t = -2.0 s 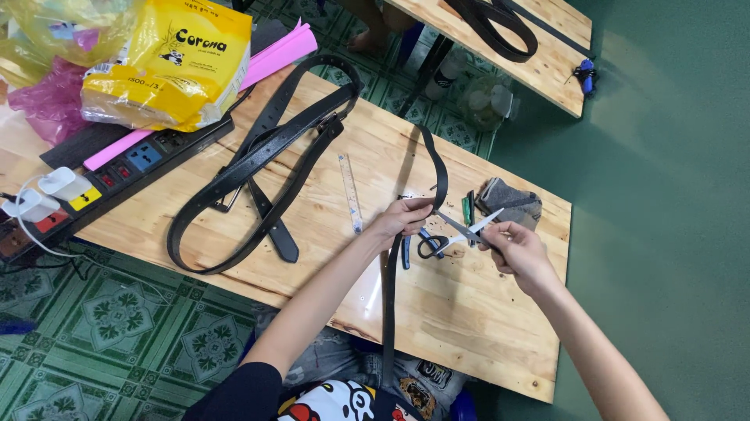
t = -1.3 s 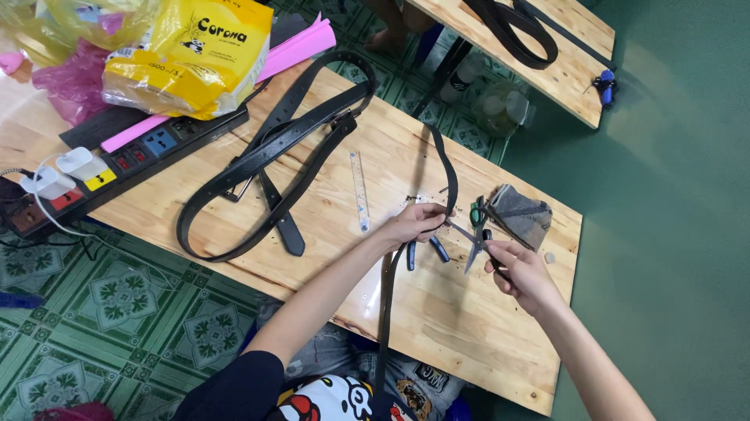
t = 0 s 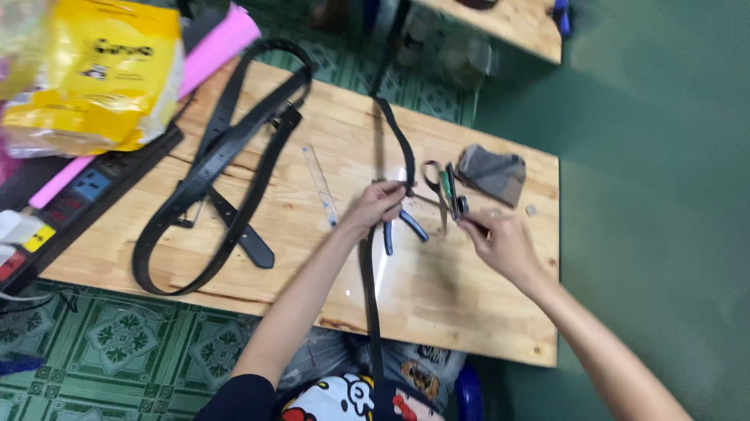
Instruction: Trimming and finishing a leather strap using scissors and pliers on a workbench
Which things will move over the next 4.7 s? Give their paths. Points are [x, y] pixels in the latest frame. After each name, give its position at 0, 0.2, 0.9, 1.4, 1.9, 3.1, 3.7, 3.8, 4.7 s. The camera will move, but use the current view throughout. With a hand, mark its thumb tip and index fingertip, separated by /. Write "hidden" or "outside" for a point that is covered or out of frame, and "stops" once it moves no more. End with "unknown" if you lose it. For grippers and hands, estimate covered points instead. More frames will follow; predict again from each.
left hand: [405, 191]/[411, 185] [407, 189]/[412, 182] [406, 186]/[414, 179] [398, 177]/[406, 168] [390, 169]/[401, 170] [399, 175]/[397, 174] [383, 169]/[382, 169] [380, 167]/[380, 169] [376, 173]/[375, 169]
right hand: [462, 224]/[458, 217] [457, 228]/[460, 210] [461, 217]/[464, 203] [467, 223]/[457, 217] [466, 228]/[463, 219] [395, 234]/[411, 233] [396, 237]/[409, 224] [396, 236]/[408, 225] [393, 231]/[405, 222]

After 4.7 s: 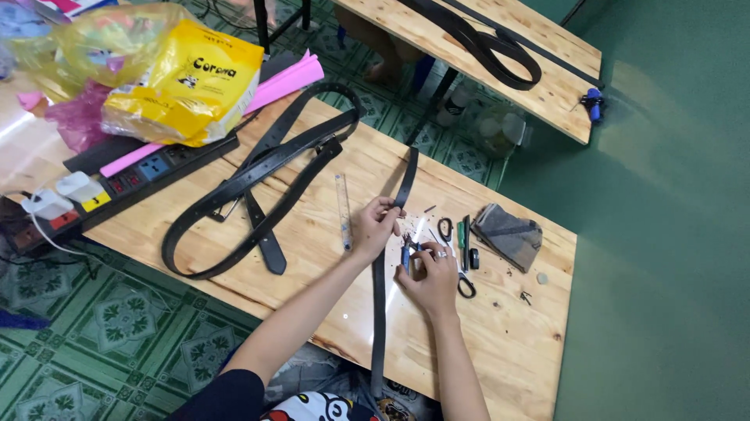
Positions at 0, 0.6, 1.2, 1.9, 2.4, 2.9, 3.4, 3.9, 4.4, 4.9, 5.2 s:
right hand: [401, 265]/[414, 260] [401, 267]/[416, 259] [406, 265]/[420, 254] [415, 261]/[424, 250] [413, 263]/[422, 254] [430, 261]/[423, 251] [429, 253]/[421, 244] [425, 251]/[419, 247] [425, 252]/[421, 247] [425, 252]/[418, 250] [419, 256]/[423, 254]

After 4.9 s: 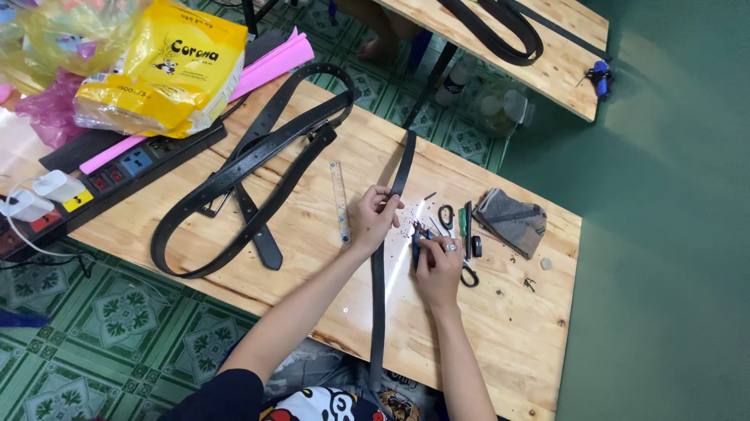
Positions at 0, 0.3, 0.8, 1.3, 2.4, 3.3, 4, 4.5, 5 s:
blue-handled pliers: [421, 240] [421, 238] [422, 239] [441, 236] [447, 239] [442, 245] [437, 246] stops
right hand: [426, 244]/[419, 242] [420, 248]/[423, 246] [411, 255]/[426, 247] [431, 247]/[442, 232] [447, 252]/[456, 237] [437, 256]/[436, 243] [425, 248]/[439, 241] [425, 247]/[438, 234] [423, 249]/[436, 232]

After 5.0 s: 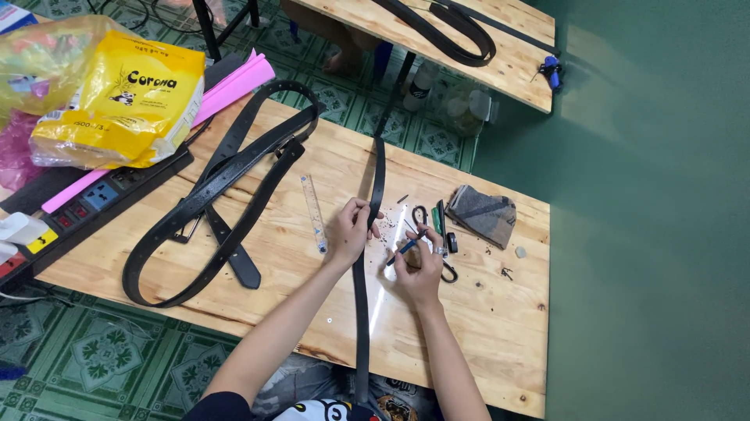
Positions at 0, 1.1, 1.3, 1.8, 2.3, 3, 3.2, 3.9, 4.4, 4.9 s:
left hand: [367, 206]/[374, 210] [366, 204]/[375, 209] [369, 204]/[379, 208] [368, 205]/[378, 206] [370, 207]/[378, 210] [364, 204]/[373, 212] [363, 205]/[372, 209] [370, 205]/[378, 209] [371, 205]/[379, 211] [383, 213]/[389, 210]
right hand: [397, 252]/[408, 234] [397, 252]/[407, 237] [398, 252]/[406, 235] [396, 251]/[407, 235] [400, 252]/[412, 238] [403, 253]/[408, 242] [392, 253]/[406, 238] [408, 251]/[408, 238] [400, 246]/[401, 242] [405, 247]/[413, 259]

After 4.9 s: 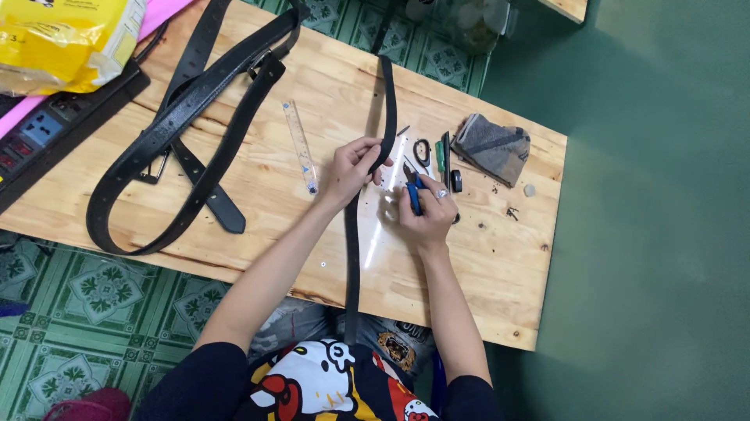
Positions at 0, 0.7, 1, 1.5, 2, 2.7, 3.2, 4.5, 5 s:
narrow black leather strap: [352, 201] [355, 211] [356, 212] [360, 216] [358, 230] [357, 226] [354, 229] [330, 255] [327, 244]
blue-handled pliers: [416, 188] [411, 187] [409, 187] [410, 187] [414, 183] [413, 183] [401, 188] [386, 221] [386, 221]
left hand: [380, 147]/[387, 143] [390, 161]/[398, 163] [389, 164]/[397, 166] [384, 161]/[393, 164] [391, 166]/[398, 171] [388, 163]/[396, 168] [374, 152]/[377, 155] [349, 230]/[351, 199] [365, 239]/[357, 205]
right hand: [405, 187]/[413, 200] [403, 188]/[411, 196] [399, 189]/[410, 202] [401, 188]/[411, 202] [406, 185]/[413, 196] [406, 179]/[411, 188] [390, 195]/[401, 187] [611, 165]/[443, 89] [490, 62]/[428, 35]

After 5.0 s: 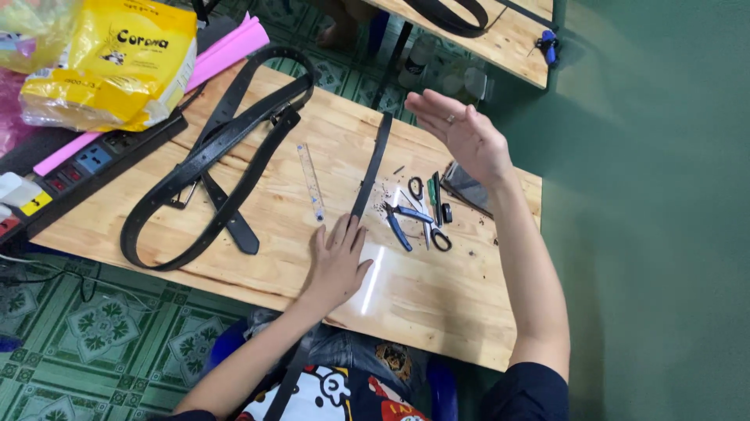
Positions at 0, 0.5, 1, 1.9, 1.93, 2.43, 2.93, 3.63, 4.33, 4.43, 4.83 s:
narrow black leather strap: [343, 251] [336, 244] [336, 244] [336, 244] [336, 244] [336, 244] [336, 244] [336, 244] [357, 230] [355, 231] [347, 229]
blue-handled pliers: [401, 219] [401, 219] [401, 219] [401, 219] [401, 219] [401, 219] [401, 219] [401, 219] [409, 206] [410, 207] [415, 212]
left hand: [371, 260]/[364, 230] [392, 211]/[392, 207] [400, 161]/[424, 131] [379, 398]/[382, 384] [374, 396]/[375, 387] [354, 385]/[334, 387] [291, 332]/[328, 355] [390, 339]/[446, 337] [376, 210]/[374, 193] [377, 201]/[378, 182] [371, 188]/[376, 171]
right hand: [472, 105]/[426, 88] [455, 122]/[414, 97] [429, 186]/[389, 121] [398, 221]/[372, 200] [397, 223]/[373, 203] [400, 240]/[382, 221] [399, 237]/[383, 218] [405, 229]/[393, 217] [396, 231]/[406, 228] [399, 232]/[408, 230] [400, 229]/[408, 221]

